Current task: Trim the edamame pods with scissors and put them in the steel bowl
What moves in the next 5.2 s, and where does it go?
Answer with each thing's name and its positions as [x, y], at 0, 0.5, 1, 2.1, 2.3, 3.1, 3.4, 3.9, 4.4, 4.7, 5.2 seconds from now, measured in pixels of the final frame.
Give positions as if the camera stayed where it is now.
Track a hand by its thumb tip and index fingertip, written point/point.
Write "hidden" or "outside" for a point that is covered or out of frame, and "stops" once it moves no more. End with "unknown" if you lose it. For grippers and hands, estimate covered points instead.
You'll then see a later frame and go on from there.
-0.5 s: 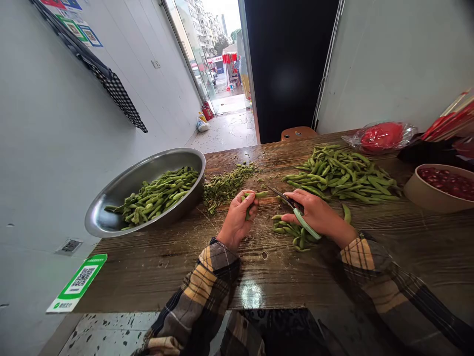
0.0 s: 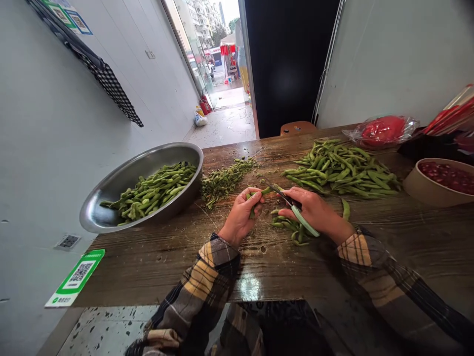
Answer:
mint-green handled scissors: [292, 207] [300, 193] [296, 196] [290, 211] [293, 203] [289, 207] [309, 185] [308, 182] [305, 183] [296, 198] [292, 207]
green edamame pod: hidden [279, 210] [270, 197] [264, 200] [260, 195] [263, 194] [252, 197] hidden hidden hidden hidden
green edamame pod: hidden hidden hidden hidden hidden hidden [282, 194] [284, 191] [273, 179] [266, 190] [270, 201]
left hand: [262, 194]/[259, 195] [271, 202]/[270, 200] [267, 201]/[266, 204] [272, 203]/[267, 205] [261, 194]/[257, 194] [269, 198]/[265, 195] [254, 185]/[256, 192] [282, 190]/[282, 182] [279, 191]/[277, 193] [275, 201]/[275, 203] [275, 208]/[273, 213]
right hand: [279, 213]/[278, 198] [286, 197]/[286, 185] [285, 201]/[286, 187] [281, 219]/[278, 204] [282, 211]/[281, 196] [278, 213]/[278, 203] [293, 188]/[294, 179] [295, 184]/[296, 174] [293, 186]/[293, 175] [285, 207]/[284, 188] [283, 221]/[279, 200]

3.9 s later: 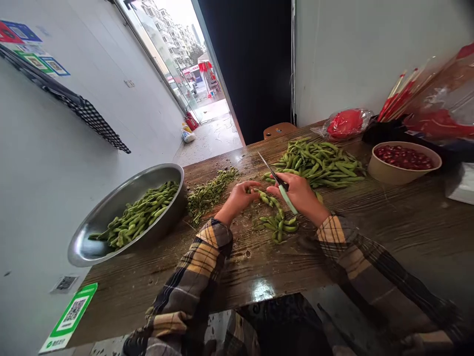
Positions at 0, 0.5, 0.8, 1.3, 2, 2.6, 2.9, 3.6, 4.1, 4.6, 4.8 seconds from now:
mint-green handled scissors: [280, 185] [278, 186] [272, 201] [270, 210] [271, 208] [270, 208] [272, 209] [274, 206] [273, 212] stops
green edamame pod: [262, 196] [250, 187] [242, 199] [249, 208] [239, 204] [232, 201] [234, 202] [228, 200] [223, 194] [242, 203] [242, 204]
left hand: [261, 195]/[261, 188] [258, 196]/[258, 199] [251, 207]/[254, 209] [255, 214]/[254, 218] [249, 209]/[251, 212] [243, 205]/[245, 210] [244, 207]/[246, 210] [225, 201]/[225, 201] [220, 201]/[219, 200] [244, 207]/[247, 207] [246, 206]/[251, 213]
right hand: [268, 188]/[269, 179] [267, 190]/[267, 180] [263, 211]/[262, 193] [263, 224]/[260, 206] [262, 220]/[258, 203] [266, 222]/[260, 206] [268, 222]/[262, 208] [265, 216]/[262, 202] [262, 221]/[260, 205] stops

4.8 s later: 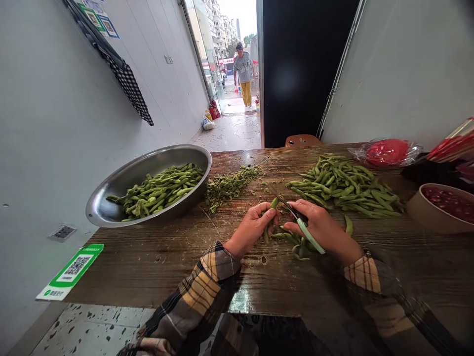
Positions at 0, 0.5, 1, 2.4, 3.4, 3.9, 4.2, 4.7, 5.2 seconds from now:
mint-green handled scissors: [298, 220] [298, 219] [295, 224] [295, 214] [322, 199] [318, 196] [313, 200] [303, 205] [297, 219]
green edamame pod: [273, 205] [273, 204] [255, 202] hidden hidden hidden hidden hidden hidden
green edamame pod: hidden hidden hidden hidden [281, 238] [278, 214] [275, 213] [272, 210] [263, 209]
left hand: [278, 208]/[278, 217] [277, 207]/[276, 217] [247, 190]/[249, 200] [261, 195]/[259, 206] [278, 245]/[269, 242] [277, 219]/[276, 215] [280, 219]/[279, 215] [271, 213]/[273, 210] [260, 203]/[260, 206]
right hand: [285, 225]/[284, 207] [285, 224]/[285, 208] [281, 229]/[278, 213] [285, 217]/[279, 211] [307, 194]/[304, 197] [306, 194]/[302, 193] [300, 200]/[296, 196] [289, 215]/[286, 192] [288, 229]/[285, 208]

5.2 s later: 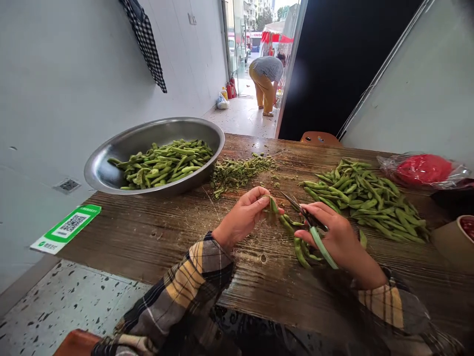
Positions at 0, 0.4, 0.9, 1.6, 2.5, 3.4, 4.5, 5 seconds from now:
mint-green handled scissors: [309, 223] [308, 224] [306, 225] [303, 224] [298, 228] [296, 229] [308, 223] [310, 225]
green edamame pod: [273, 205] [271, 209] [273, 213] [268, 209] [275, 226] [275, 232] [270, 202] [276, 193]
left hand: [272, 198]/[270, 201] [272, 200]/[280, 198] [273, 199]/[281, 197] [286, 216]/[287, 217] [290, 216]/[287, 224] [291, 224]/[289, 232] [280, 209]/[274, 208] [274, 202]/[271, 197]
right hand: [296, 232]/[296, 208] [295, 230]/[295, 208] [296, 232]/[294, 212] [296, 239]/[292, 213] [290, 238]/[288, 219] [289, 239]/[285, 221] [296, 227]/[295, 210] [297, 231]/[296, 210]

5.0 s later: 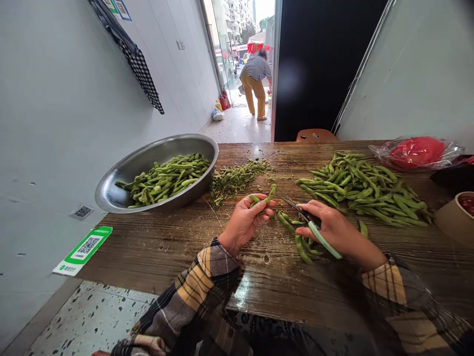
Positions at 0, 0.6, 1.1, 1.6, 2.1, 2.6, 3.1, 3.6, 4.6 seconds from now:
mint-green handled scissors: [308, 222] [300, 225] [302, 222] [298, 222] [298, 223] [302, 219] [301, 220] [299, 219] [298, 223]
green edamame pod: [270, 194] [266, 207] [265, 203] [263, 208] [263, 206] [264, 204] [262, 203] [262, 201] [264, 228]
left hand: [269, 203]/[267, 199] [280, 211]/[278, 211] [273, 207]/[271, 205] [274, 207]/[273, 207] [277, 211]/[279, 211] [268, 208]/[268, 200] [260, 196]/[262, 198] [269, 203]/[268, 201] [278, 209]/[274, 214]
right hand: [296, 228]/[293, 209] [290, 235]/[287, 216] [292, 228]/[290, 212] [289, 234]/[287, 212] [290, 231]/[288, 214] [293, 226]/[292, 209] [292, 228]/[290, 211] [291, 228]/[288, 211] [288, 231]/[287, 215]

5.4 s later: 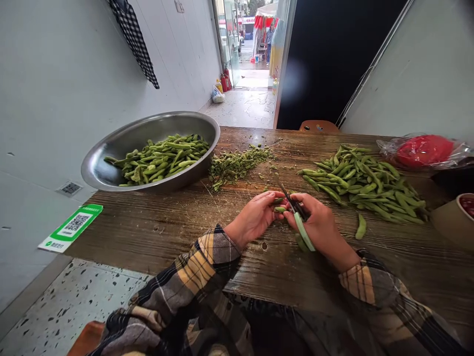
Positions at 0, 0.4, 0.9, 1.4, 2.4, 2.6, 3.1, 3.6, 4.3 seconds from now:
mint-green handled scissors: [295, 214] [306, 205] [301, 211] [317, 198] [300, 209] [297, 212] [299, 212] [298, 207] [303, 206]
green edamame pod: [279, 209] [283, 208] [286, 205] [279, 202] [267, 197] [269, 200] [267, 199] [267, 187] [271, 188]
left hand: [279, 196]/[284, 197] [286, 213]/[292, 197] [292, 206]/[295, 205] [284, 200]/[282, 204] [285, 200]/[284, 201] [289, 206]/[288, 204] [286, 204]/[282, 205] [266, 184]/[262, 184] [270, 187]/[269, 187]
right hand: [286, 214]/[287, 201] [293, 206]/[294, 193] [291, 210]/[291, 196] [303, 199]/[305, 187] [289, 223]/[289, 202] [288, 227]/[286, 203] [289, 220]/[288, 205] [287, 222]/[289, 199] [289, 217]/[294, 194]

